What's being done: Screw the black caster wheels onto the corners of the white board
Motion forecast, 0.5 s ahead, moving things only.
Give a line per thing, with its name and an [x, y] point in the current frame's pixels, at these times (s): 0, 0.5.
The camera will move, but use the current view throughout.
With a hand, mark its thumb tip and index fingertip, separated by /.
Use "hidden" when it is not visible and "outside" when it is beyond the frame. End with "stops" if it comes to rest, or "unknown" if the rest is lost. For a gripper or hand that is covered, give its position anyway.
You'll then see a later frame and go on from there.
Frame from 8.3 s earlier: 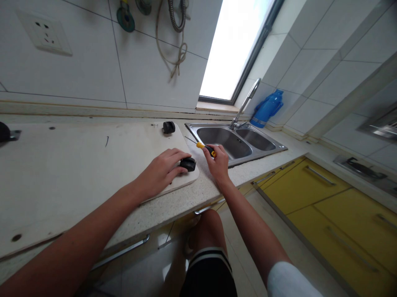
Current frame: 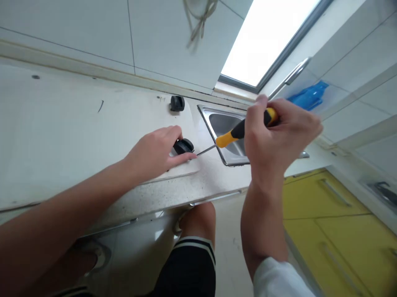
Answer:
yellow and black screwdriver: [231, 137] [235, 145]
right hand: [259, 96]/[263, 126] [279, 107]/[272, 135]

